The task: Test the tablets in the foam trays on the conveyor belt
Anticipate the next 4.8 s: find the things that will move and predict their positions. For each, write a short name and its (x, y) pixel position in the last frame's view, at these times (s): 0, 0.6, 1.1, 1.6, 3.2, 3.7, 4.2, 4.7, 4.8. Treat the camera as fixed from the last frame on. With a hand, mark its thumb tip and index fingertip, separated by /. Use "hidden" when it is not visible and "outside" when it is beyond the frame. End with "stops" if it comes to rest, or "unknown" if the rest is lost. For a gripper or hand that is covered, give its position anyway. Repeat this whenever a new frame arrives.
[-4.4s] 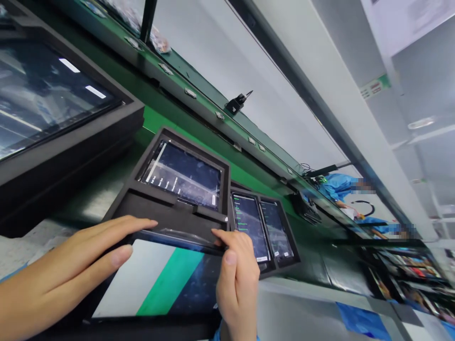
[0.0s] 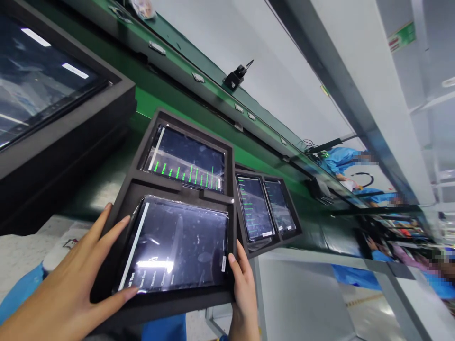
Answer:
black foam tray with two tablets: (182, 192) (184, 190) (228, 197) (275, 204) stops
left hand: (130, 279)/(125, 220) (99, 262)/(100, 221) unknown
right hand: (231, 250)/(232, 236) (238, 236)/(228, 228) unknown

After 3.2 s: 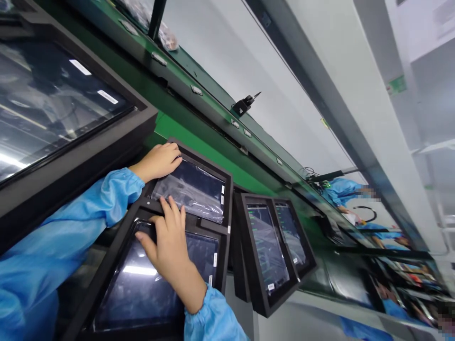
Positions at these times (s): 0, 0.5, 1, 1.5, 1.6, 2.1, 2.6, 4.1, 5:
left hand: (180, 158)/(180, 157) (140, 221)/(162, 206) unknown
right hand: (137, 234)/(150, 221) (211, 217)/(204, 207) (209, 187)/(206, 178) (172, 220)/(168, 204) (166, 211)/(164, 195) (203, 215)/(203, 196) (220, 226)/(234, 212) (219, 206)/(232, 195) (220, 208)/(231, 195)

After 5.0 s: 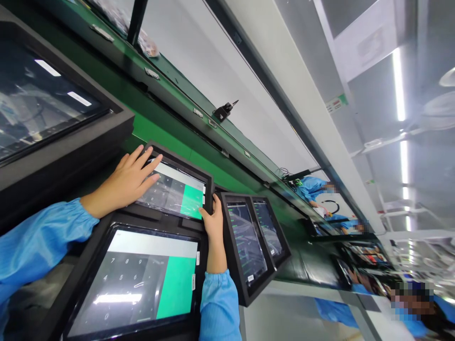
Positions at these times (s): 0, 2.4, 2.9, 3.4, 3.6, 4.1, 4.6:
left hand: (156, 174)/(160, 159) (87, 297)/(127, 260) unknown
right hand: (201, 207)/(212, 194) (197, 283)/(211, 258) (187, 288)/(209, 255) (202, 277)/(216, 257) (195, 287)/(201, 270) outside/(127, 305) outside/(113, 308)

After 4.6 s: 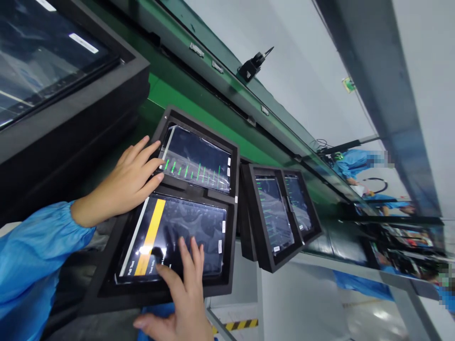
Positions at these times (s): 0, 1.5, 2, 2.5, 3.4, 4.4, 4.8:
black foam tray with two tablets: (192, 192) hidden (300, 208) (297, 212) stops

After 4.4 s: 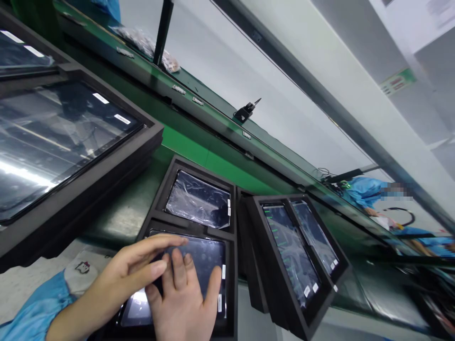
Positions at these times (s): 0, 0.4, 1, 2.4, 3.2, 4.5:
left hand: (162, 257)/(174, 242) (162, 248)/(167, 259) (181, 186)/(182, 182) (185, 175)/(185, 170) stops
right hand: (217, 263)/(188, 257) (209, 271)/(171, 260) (173, 252)/(172, 236) (222, 264)/(219, 250) (219, 221)/(219, 212) (155, 340)/(160, 295)

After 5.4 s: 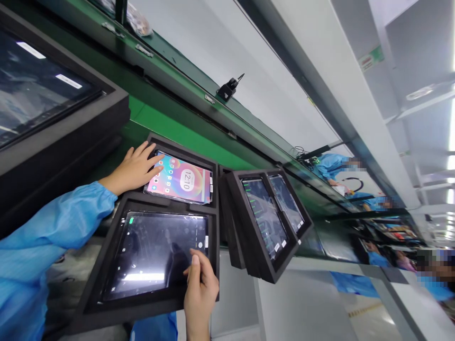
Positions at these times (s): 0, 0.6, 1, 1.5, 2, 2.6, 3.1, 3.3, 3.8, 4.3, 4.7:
left hand: (161, 166)/(163, 157) (147, 156)/(149, 144) (134, 163)/(139, 153) (132, 162)/(139, 155) (130, 161)/(138, 156) (130, 162)/(138, 157) (129, 162)/(137, 159) (127, 162)/(136, 160) (124, 163)/(137, 158) (132, 165)/(140, 159) (148, 163)/(154, 158)
right hand: (195, 257)/(188, 251) (170, 262)/(165, 260) (207, 259)/(201, 248) (161, 292)/(155, 281) (198, 267)/(200, 261) (185, 261)/(193, 241) (173, 299)/(169, 287) (200, 285)/(202, 278) (203, 281)/(198, 268) (213, 283)/(212, 268) (210, 259)/(208, 246)

